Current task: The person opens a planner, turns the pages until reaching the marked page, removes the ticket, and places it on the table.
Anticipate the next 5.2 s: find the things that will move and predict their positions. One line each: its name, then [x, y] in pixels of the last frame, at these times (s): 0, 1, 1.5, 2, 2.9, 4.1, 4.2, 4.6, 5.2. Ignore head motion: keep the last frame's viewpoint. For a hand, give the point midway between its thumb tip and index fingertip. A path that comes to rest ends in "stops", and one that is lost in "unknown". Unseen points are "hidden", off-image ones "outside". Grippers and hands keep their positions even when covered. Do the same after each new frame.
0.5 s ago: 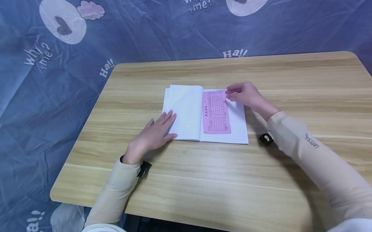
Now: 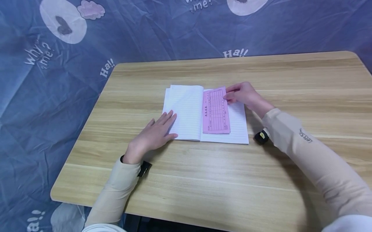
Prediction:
pink paper ticket: [216, 111] [245, 109] [262, 109] stops
right hand: [229, 94] [259, 91] [277, 90] [279, 91] [256, 114] unknown

